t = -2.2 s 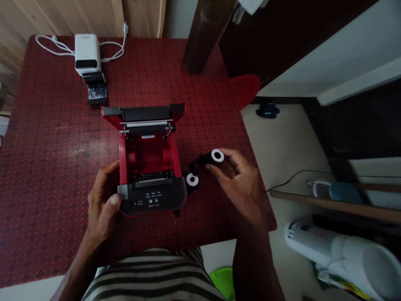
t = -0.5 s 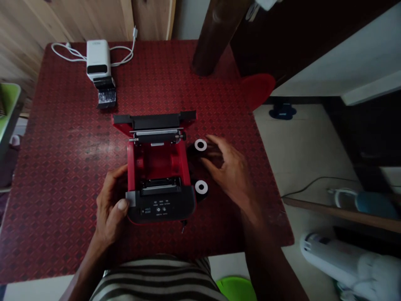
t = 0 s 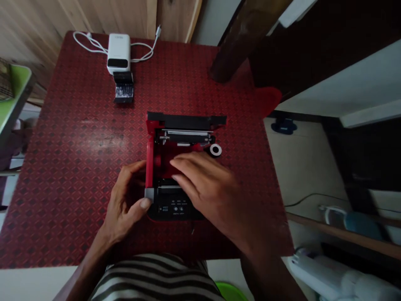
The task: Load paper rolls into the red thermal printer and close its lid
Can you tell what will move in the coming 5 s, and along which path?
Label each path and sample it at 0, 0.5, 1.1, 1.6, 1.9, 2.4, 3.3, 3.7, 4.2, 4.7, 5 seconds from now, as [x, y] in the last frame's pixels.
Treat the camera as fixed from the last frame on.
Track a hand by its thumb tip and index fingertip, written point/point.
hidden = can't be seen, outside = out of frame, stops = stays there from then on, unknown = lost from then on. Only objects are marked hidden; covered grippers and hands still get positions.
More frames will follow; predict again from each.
black paper roll with white end: [213, 192] [213, 192] [213, 192] [213, 192] [213, 192] [213, 192] [171, 162] [172, 160] [171, 166] stops
left hand: [152, 194]/[150, 164] [152, 191]/[149, 162] [153, 191]/[149, 163] [152, 191]/[149, 162] [151, 192]/[148, 163] [150, 190]/[148, 163] [151, 190]/[149, 162] [150, 191]/[148, 163] [149, 192]/[147, 163] [139, 178]/[138, 150] [154, 120]/[158, 102]
right hand: [182, 171]/[168, 172] [170, 155]/[160, 157] [165, 165]/[154, 159] [161, 165]/[152, 162] [190, 165]/[174, 159] [236, 191]/[224, 183] [184, 166]/[174, 167] [179, 160]/[172, 162] [184, 175]/[161, 178] [183, 170]/[177, 188] [197, 181]/[183, 193]

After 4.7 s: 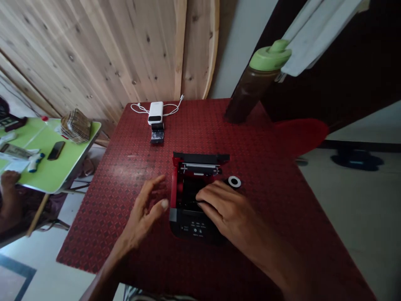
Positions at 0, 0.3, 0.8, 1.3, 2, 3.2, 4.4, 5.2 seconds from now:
black paper roll with white end: [191, 189] [191, 189] [191, 189] [191, 189] [191, 189] [191, 189] [201, 203] [236, 224]
black and red thermal printer lid: [200, 161] [200, 161] [197, 185] [196, 185] [200, 165] stops
left hand: [168, 196]/[167, 177] [180, 159]/[183, 147] [182, 197]/[168, 171] [183, 202]/[174, 174] [172, 210]/[171, 185] stops
right hand: [202, 195]/[197, 211] [213, 205]/[201, 214] [218, 223]/[206, 218] unknown

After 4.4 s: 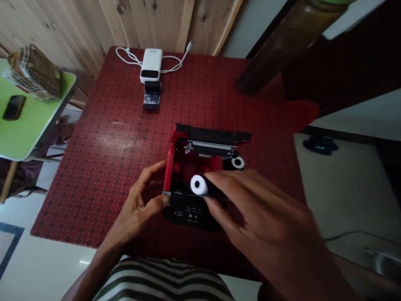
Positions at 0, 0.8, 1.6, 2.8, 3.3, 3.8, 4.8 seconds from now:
black paper roll with white end: [236, 163] [236, 163] [304, 197] [186, 175] [191, 176] hidden hidden
black paper roll with white end: [206, 186] [230, 201] stops
black and red thermal printer lid: [211, 139] [211, 139] [211, 139] [211, 139] [211, 139] [201, 160] [212, 137]
left hand: [169, 192]/[168, 163] [170, 190]/[168, 163] [171, 194]/[167, 162] [170, 195]/[168, 164] [176, 145]/[180, 110] [179, 167]/[171, 145] [171, 194]/[168, 163]
right hand: [215, 190]/[202, 184] [231, 209]/[226, 187] [265, 195]/[267, 175] [203, 187]/[181, 182] [207, 194]/[192, 196] [205, 211]/[191, 206] [231, 216]/[237, 204]

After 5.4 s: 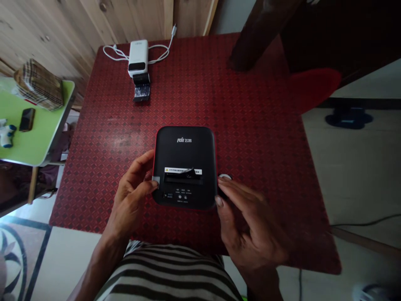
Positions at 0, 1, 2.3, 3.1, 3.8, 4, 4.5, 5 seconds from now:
black paper roll with white end: [224, 178] [224, 178] [224, 178] [256, 189] [178, 156] [180, 159] stops
black and red thermal printer lid: [185, 150] [185, 150] [185, 150] [185, 150] [185, 150] [185, 150] [185, 150] [189, 120]
left hand: [162, 178]/[157, 153] [147, 187]/[149, 163] [161, 200]/[157, 165] [161, 201]/[157, 165] [162, 204]/[156, 164] [163, 205]/[156, 165] [158, 204]/[156, 166] [138, 122]/[156, 101]
right hand: [219, 196]/[215, 185] [181, 149]/[170, 151] [219, 145]/[221, 136] [251, 191]/[242, 175] [183, 158]/[177, 160] [182, 156]/[176, 158] [186, 167]/[171, 171] [195, 179]/[180, 185]

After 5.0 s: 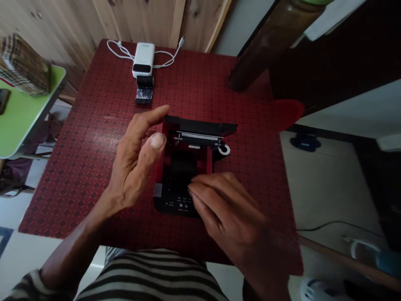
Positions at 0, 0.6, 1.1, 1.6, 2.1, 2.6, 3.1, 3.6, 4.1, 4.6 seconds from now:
black paper roll with white end: [183, 166] [183, 166] [183, 166] [183, 166] [183, 166] [183, 166] [177, 161] [261, 194] [224, 187] [224, 187]
black and red thermal printer lid: [199, 130] [188, 157] [189, 157] [199, 127] stops
left hand: [160, 129]/[174, 108] [165, 172]/[158, 147] [160, 175]/[158, 153] [157, 184]/[158, 161] [158, 183]/[159, 161] [152, 189]/[152, 165] [150, 198]/[153, 175] [150, 200]/[155, 178] stops
right hand: [199, 189]/[184, 193] [189, 200]/[184, 197] [195, 205]/[191, 194] [198, 217]/[217, 193] [198, 215]/[214, 190] [198, 175]/[187, 168] [180, 162]/[173, 162] [250, 196]/[255, 183] [222, 198]/[222, 176] [214, 154]/[215, 145]

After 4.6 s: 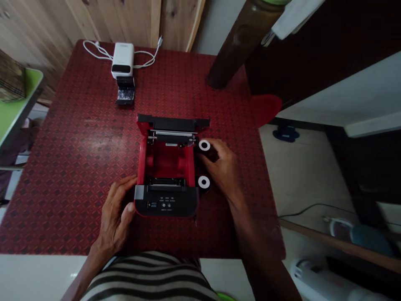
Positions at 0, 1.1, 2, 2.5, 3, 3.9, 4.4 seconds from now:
black paper roll with white end: [204, 147] [162, 163] [159, 167] [162, 166] stops
black and red thermal printer lid: [174, 126] [174, 126] [174, 126] [174, 128] [168, 155] stops
left hand: [134, 200]/[141, 180] [135, 202]/[141, 182] [122, 194]/[134, 179] [126, 109]/[151, 114] [149, 171]/[144, 150] [144, 186]/[141, 160] [145, 184]/[142, 160]
right hand: [197, 152]/[198, 143] [171, 164]/[161, 163] [177, 173]/[149, 174] [176, 185]/[166, 184] [179, 197]/[169, 194] [201, 199]/[204, 184] [197, 201]/[203, 184]

